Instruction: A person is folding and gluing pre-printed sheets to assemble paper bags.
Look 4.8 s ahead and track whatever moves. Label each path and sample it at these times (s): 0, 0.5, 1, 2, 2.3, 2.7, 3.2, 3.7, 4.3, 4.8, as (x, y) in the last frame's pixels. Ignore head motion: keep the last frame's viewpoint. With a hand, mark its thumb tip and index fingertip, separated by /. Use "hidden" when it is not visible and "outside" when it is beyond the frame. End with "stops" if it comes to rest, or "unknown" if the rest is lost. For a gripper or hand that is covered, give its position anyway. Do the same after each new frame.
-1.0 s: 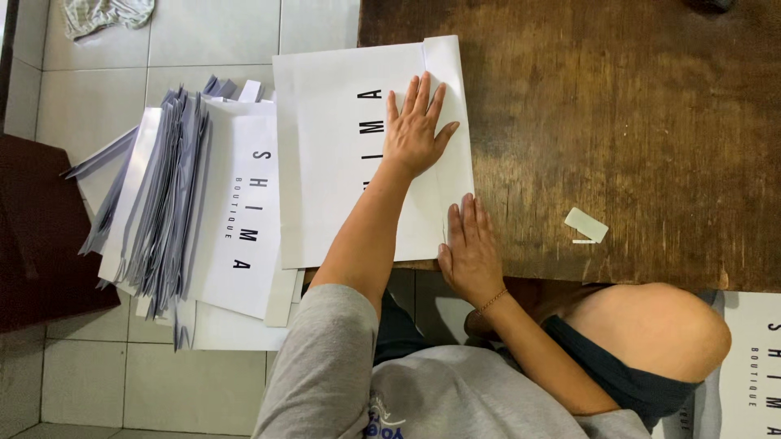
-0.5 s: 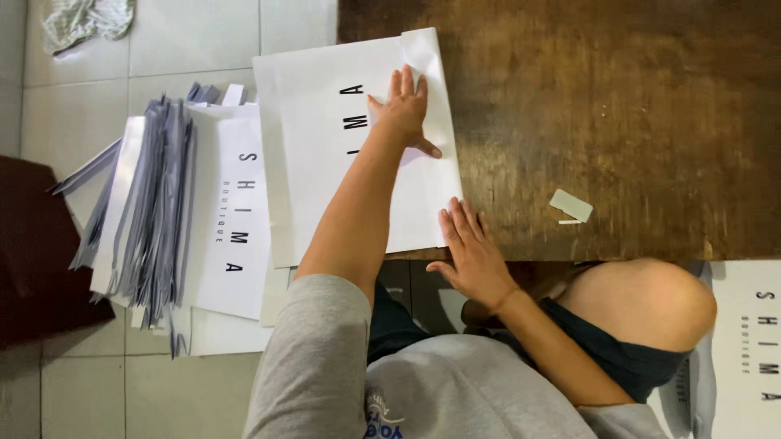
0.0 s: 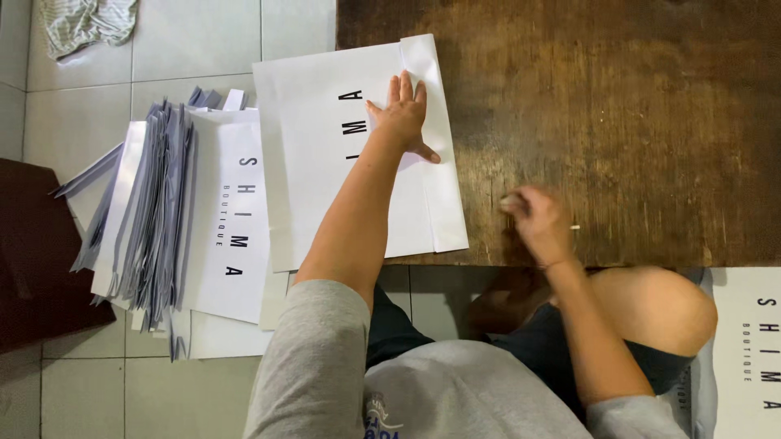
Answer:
white SHIMA Boutique paper bag sheet: (360, 152) (358, 152) (360, 155) (372, 122) (408, 169) (381, 169) (364, 169) stops
small pale rectangular creasing tool: (510, 204) (452, 173) (426, 24) (571, 197) (588, 197) (588, 197) (588, 197) (588, 197) (588, 197) (550, 198)
left hand: (438, 167)/(419, 82) (435, 165)/(420, 85) (438, 166)/(418, 86) (451, 176)/(466, 128) (407, 208)/(400, 220) (422, 164)/(414, 134) (441, 125)/(435, 90) (443, 128)/(435, 92) (437, 170)/(419, 90) (435, 170)/(415, 90)
right hand: (499, 200)/(506, 199) (453, 174)/(461, 178) (438, 21)/(437, 27) (577, 209)/(578, 186) (513, 175)/(542, 140) (472, 205)/(476, 193) (435, 211)/(439, 185) (438, 215)/(437, 188) (457, 285)/(457, 255) (547, 192)/(554, 196)

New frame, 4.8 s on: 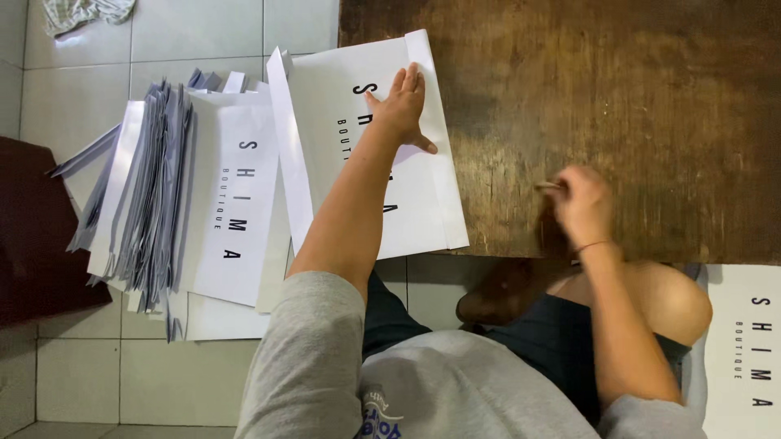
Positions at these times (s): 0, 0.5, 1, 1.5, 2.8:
white SHIMA Boutique paper bag sheet: (367, 152) (364, 146) (364, 149) (363, 145) (202, 223)
small pale rectangular creasing tool: (549, 188) (456, 192) (416, 17) (455, 193) (522, 181)
left hand: (436, 156)/(418, 75) (433, 153)/(416, 73) (432, 157)/(416, 74) (432, 154)/(418, 73) (381, 198)/(367, 170)
right hand: (546, 182)/(553, 186) (456, 192)/(462, 196) (432, 7)/(430, 12) (467, 197)/(454, 189) (493, 208)/(501, 184)

